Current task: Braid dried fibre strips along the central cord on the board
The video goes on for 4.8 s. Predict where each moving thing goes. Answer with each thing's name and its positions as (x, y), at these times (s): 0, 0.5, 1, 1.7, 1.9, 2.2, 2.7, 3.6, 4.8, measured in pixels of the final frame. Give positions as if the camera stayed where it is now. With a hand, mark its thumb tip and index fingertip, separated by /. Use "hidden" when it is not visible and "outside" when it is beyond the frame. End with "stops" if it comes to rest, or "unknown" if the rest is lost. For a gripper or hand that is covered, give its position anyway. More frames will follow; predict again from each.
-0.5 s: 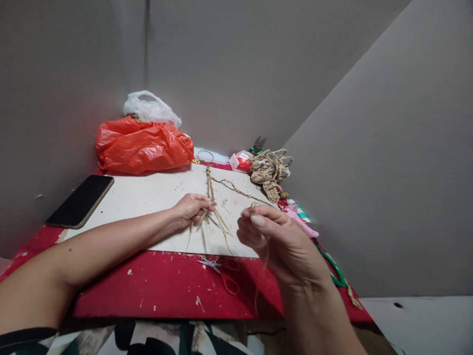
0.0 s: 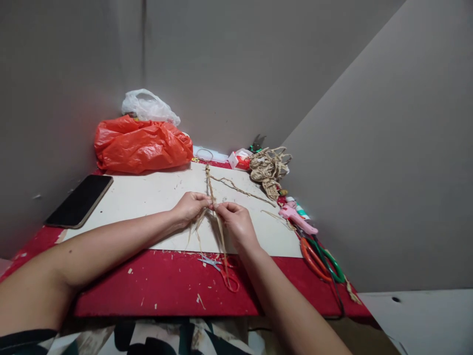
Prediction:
left hand: (214, 203)/(214, 207) (213, 203)/(214, 210) (215, 200)/(213, 204) (211, 206)/(216, 208) (207, 209)/(214, 213) (210, 211)/(204, 215) (207, 227)/(209, 223) (216, 206)/(219, 214) (216, 208)/(209, 213)
right hand: (214, 205)/(216, 213) (212, 205)/(214, 215) (216, 199)/(215, 199) (211, 203)/(218, 214) (211, 206)/(217, 216) (211, 209)/(217, 217) (210, 208)/(212, 214) (220, 205)/(221, 213) (214, 215)/(216, 226)

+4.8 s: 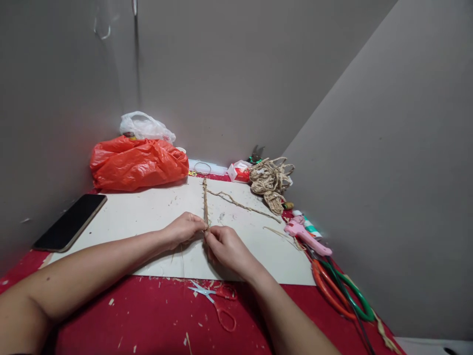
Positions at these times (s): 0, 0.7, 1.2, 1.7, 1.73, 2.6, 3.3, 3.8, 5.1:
left hand: (208, 227)/(199, 234) (211, 224)/(206, 232) (205, 231)/(206, 239) (194, 249)/(199, 239) (194, 253)/(200, 244) (207, 228)/(207, 240) (210, 228)/(203, 235) (213, 229)/(204, 235) (212, 233)/(203, 239)
right hand: (207, 235)/(208, 248) (209, 218)/(211, 233) (204, 227)/(213, 239) (202, 231)/(213, 241) (202, 231)/(211, 240) (206, 230)/(207, 240) (210, 236)/(209, 249) (202, 267)/(210, 283) (209, 236)/(210, 241)

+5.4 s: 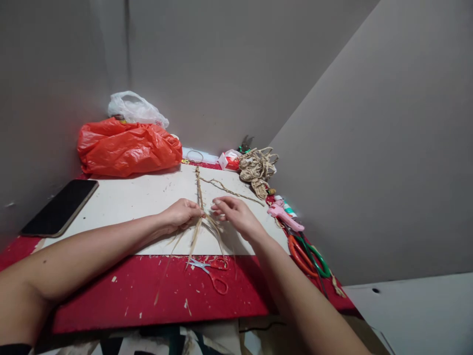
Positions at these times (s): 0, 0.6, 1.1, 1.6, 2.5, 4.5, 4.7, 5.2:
left hand: (207, 213)/(199, 218) (207, 214)/(202, 219) (191, 209)/(191, 212) (188, 234)/(187, 237) (208, 215)/(204, 213) (199, 221)/(204, 218) (198, 219)/(202, 219) (202, 217)/(202, 218)
right hand: (213, 202)/(214, 207) (202, 210)/(214, 222) (207, 211)/(219, 220) (207, 210)/(219, 221) (208, 210)/(218, 220) (200, 212)/(211, 225) (200, 211)/(211, 225) (202, 213)/(209, 222)

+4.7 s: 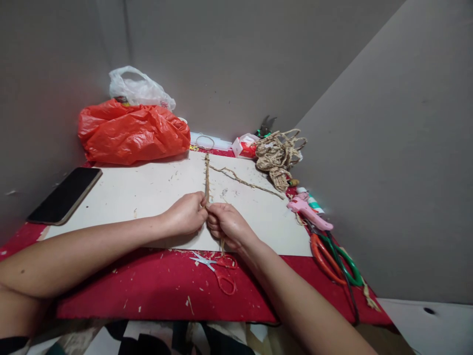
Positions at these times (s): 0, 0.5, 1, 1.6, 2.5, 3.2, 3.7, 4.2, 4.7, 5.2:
left hand: (202, 212)/(208, 212) (206, 210)/(207, 211) (215, 209)/(213, 216) (211, 205)/(207, 215) (208, 211)/(204, 217) (215, 206)/(209, 213) (212, 210)/(211, 219) (205, 223)/(205, 219) (213, 198)/(211, 207) (211, 208)/(210, 219)
right hand: (204, 204)/(217, 219) (206, 207)/(214, 216) (209, 207)/(211, 217) (208, 209)/(211, 219) (205, 217)/(205, 230) (223, 192)/(220, 206) (208, 203)/(221, 218) (205, 206)/(216, 220) (214, 206)/(217, 214) (209, 213)/(211, 222)

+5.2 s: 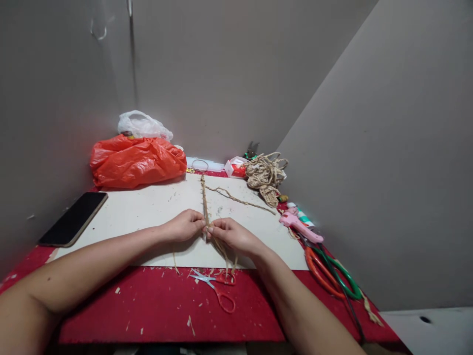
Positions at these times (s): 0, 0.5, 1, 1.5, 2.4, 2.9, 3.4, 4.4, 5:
left hand: (209, 225)/(208, 235) (211, 226)/(204, 234) (212, 226)/(203, 233) (213, 225)/(210, 232) (206, 228)/(204, 233) (199, 243)/(201, 236) (208, 213)/(206, 221) (209, 227)/(206, 235) (214, 228)/(206, 235)
right hand: (207, 229)/(210, 239) (215, 227)/(216, 238) (204, 235)/(206, 248) (220, 213)/(224, 229) (207, 223)/(217, 235) (203, 225)/(217, 239) (212, 220)/(215, 229) (214, 230)/(216, 242) (208, 239)/(209, 251)

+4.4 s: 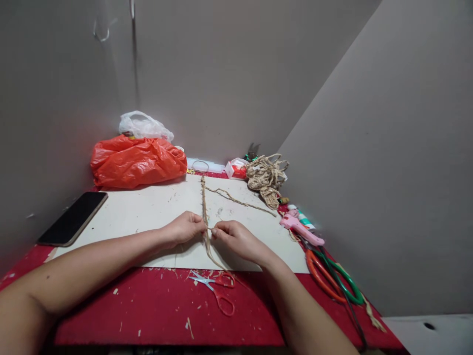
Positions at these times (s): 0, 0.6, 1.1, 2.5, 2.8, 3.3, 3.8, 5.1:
left hand: (209, 228)/(205, 236) (213, 229)/(205, 237) (213, 227)/(211, 237) (215, 245)/(214, 252) (208, 225)/(207, 237) (212, 228)/(206, 236) (210, 230)/(203, 236) (210, 233)/(206, 241)
right hand: (214, 232)/(215, 243) (207, 240)/(208, 252) (214, 216)/(217, 232) (206, 228)/(210, 236) (208, 226)/(210, 237) (210, 233)/(210, 242) (214, 238)/(218, 251) (206, 229)/(217, 240)

